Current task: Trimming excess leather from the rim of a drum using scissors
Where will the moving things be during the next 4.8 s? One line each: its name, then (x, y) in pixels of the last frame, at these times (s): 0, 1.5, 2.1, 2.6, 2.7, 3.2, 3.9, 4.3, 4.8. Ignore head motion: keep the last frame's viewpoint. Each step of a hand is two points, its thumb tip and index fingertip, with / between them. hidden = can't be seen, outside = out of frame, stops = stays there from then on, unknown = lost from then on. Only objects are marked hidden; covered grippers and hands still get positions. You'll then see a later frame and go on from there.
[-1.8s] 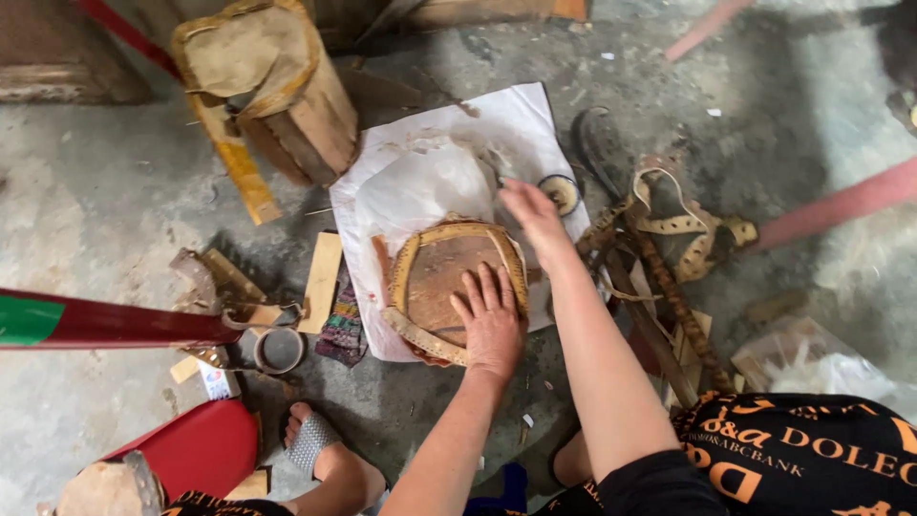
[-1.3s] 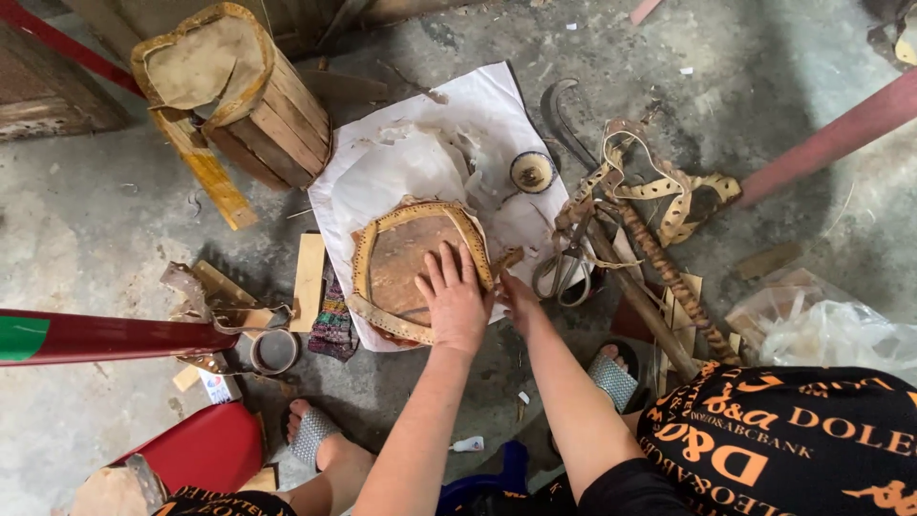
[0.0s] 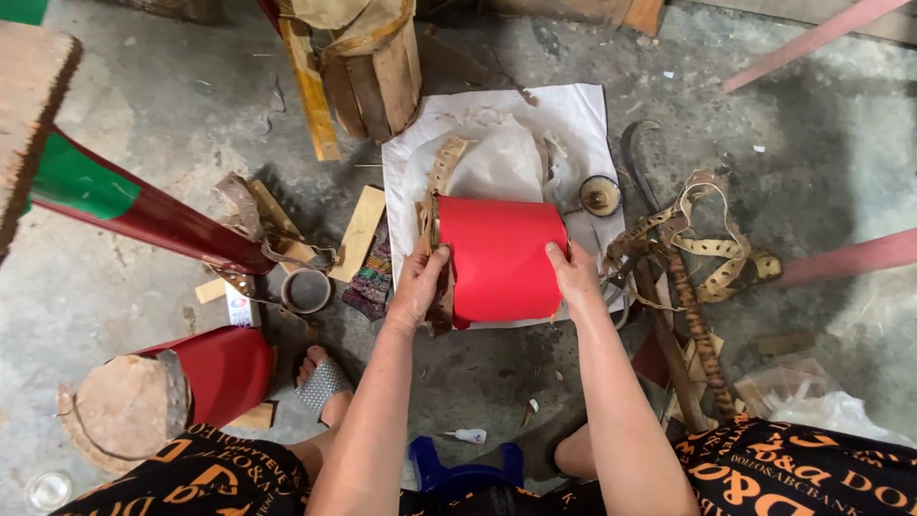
left hand: (446, 243)/(444, 227) (464, 261)/(450, 224) (463, 265)/(454, 228) (445, 253)/(451, 227) (445, 254)/(450, 226) (452, 252)/(452, 223) (452, 253)/(452, 224) (450, 252)/(454, 226) (459, 257)/(456, 229)
right hand: (538, 240)/(544, 242) (460, 334)/(469, 297) (458, 305)/(465, 302) (461, 301)/(466, 303) (461, 299)/(466, 302) (458, 312)/(467, 305) (465, 286)/(466, 285) (461, 278)/(465, 275) (456, 272)/(462, 266)

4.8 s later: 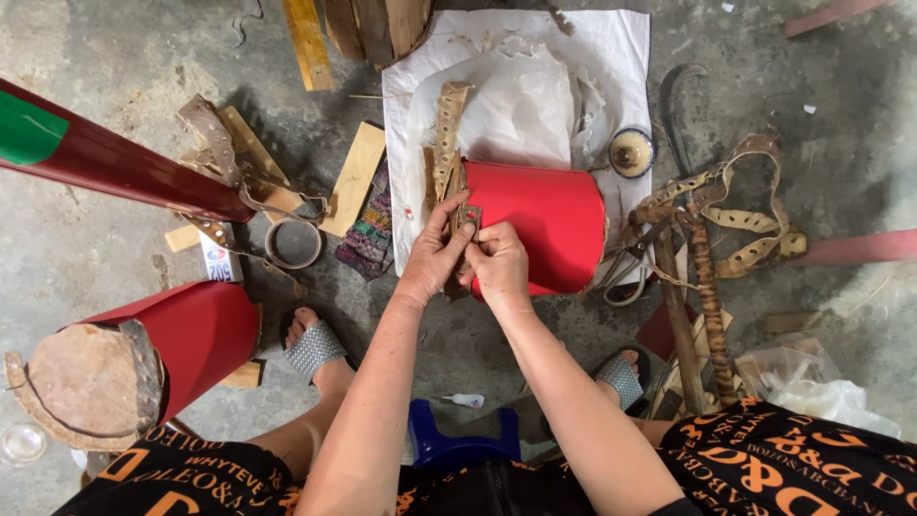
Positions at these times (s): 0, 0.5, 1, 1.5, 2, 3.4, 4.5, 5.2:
left hand: (472, 231)/(470, 196) (474, 227)/(470, 192) (474, 229)/(461, 187) (473, 229)/(462, 195) (475, 234)/(459, 209) (476, 257)/(462, 234) (483, 259)/(471, 236) (481, 247)/(471, 222)
right hand: (466, 245)/(473, 238) (478, 258)/(481, 247) (482, 266)/(471, 208) (486, 258)/(472, 210) (485, 239)/(478, 215) (525, 185)/(513, 180) (487, 241)/(476, 229) (507, 248)/(481, 228)

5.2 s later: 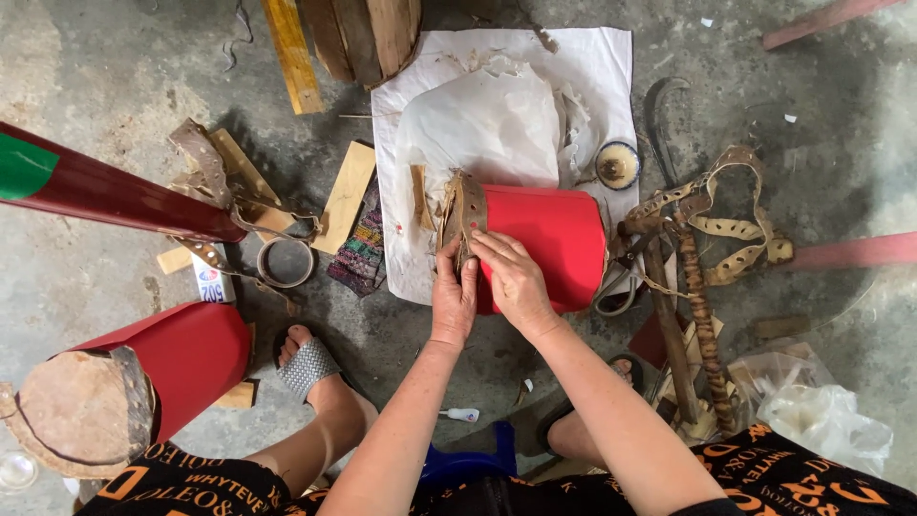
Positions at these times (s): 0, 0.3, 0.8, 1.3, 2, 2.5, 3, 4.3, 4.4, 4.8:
red drum with leather rim: (526, 248) (527, 250) (528, 251) (528, 255) (537, 259) (475, 258) (506, 284) stops
left hand: (471, 259)/(461, 234) (465, 256)/(461, 240) (462, 253)/(458, 246) (467, 257)/(454, 229) (523, 297)/(531, 252) (532, 329)/(551, 295) (543, 347)/(566, 323) stops
right hand: (496, 259)/(470, 240) (496, 263)/(475, 226) (512, 247)/(494, 223) (596, 209)/(610, 201) (623, 248)/(618, 248) (536, 269)/(528, 267) (591, 253)/(587, 247) (572, 280)/(582, 268) (572, 280)/(580, 269) (571, 278)/(588, 263)

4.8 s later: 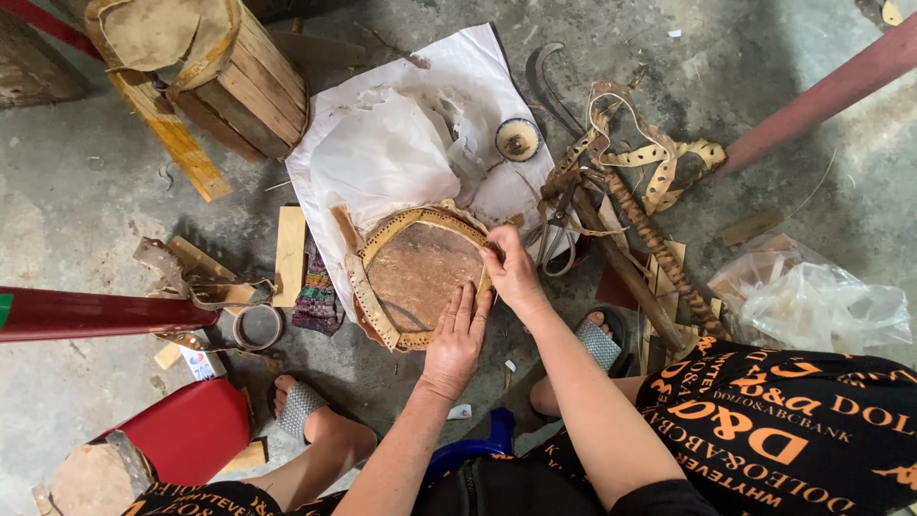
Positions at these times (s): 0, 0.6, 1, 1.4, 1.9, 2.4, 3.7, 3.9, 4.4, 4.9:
right hand: (482, 251)/(491, 233) (481, 250)/(480, 218) (484, 249)/(480, 222) (493, 238)/(481, 224) (499, 235)/(493, 231) (496, 242)/(494, 235) (496, 253)/(499, 251) (494, 256)/(498, 252) (488, 250)/(493, 253) (478, 259)/(495, 260)

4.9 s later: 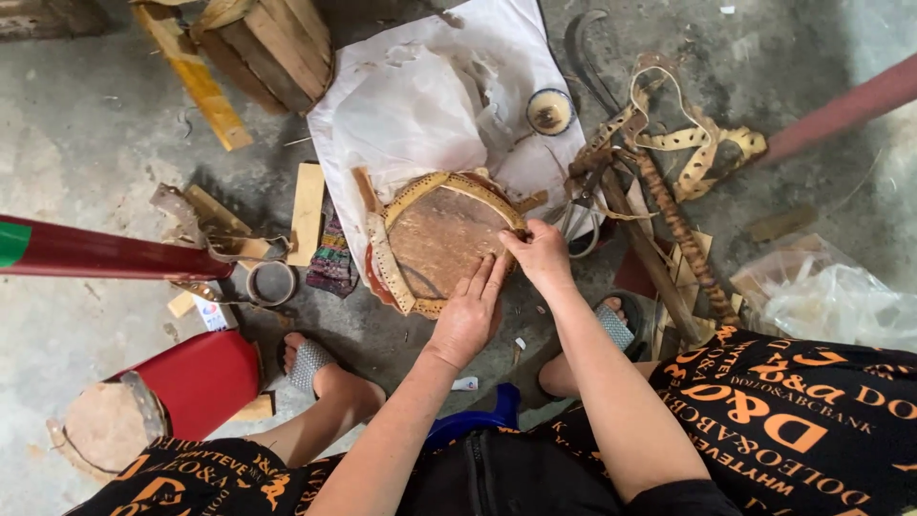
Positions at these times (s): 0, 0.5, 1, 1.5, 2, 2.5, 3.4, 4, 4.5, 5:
red drum with leather rim: (446, 244) (450, 244) (448, 241) (448, 244) (443, 239) (421, 222) stops
left hand: (499, 301)/(504, 257) (364, 268)/(340, 240) (385, 289)/(371, 267) (400, 319)/(374, 285) (460, 318)/(378, 285) (426, 293)/(343, 263) (426, 294)/(423, 251) (443, 295)/(435, 247) (451, 295)/(435, 245) (452, 297)/(437, 247)
right hand: (502, 233)/(518, 236) (506, 232)/(522, 233) (504, 232)/(520, 233) (498, 235)/(516, 238) (492, 233)/(510, 235) (473, 226)/(496, 214) (466, 223)/(494, 202) (478, 219)/(496, 218) (496, 222)/(488, 233) (497, 227)/(483, 248)

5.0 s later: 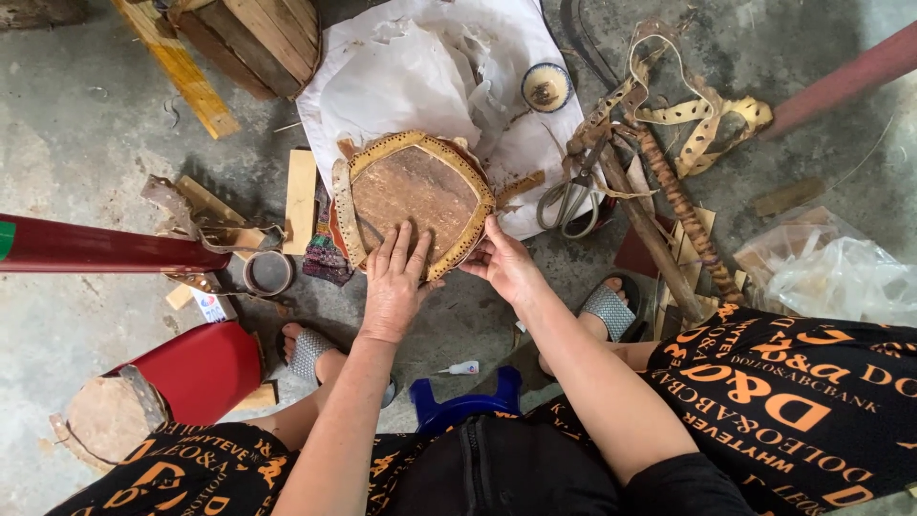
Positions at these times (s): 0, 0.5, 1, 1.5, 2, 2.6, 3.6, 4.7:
right hand: (490, 211)/(477, 233) (488, 215)/(479, 231) (485, 244)/(497, 213) (492, 192)/(494, 174) (480, 167)/(480, 155) (440, 195)/(473, 155) (491, 228)/(485, 179) (452, 194)/(480, 183)

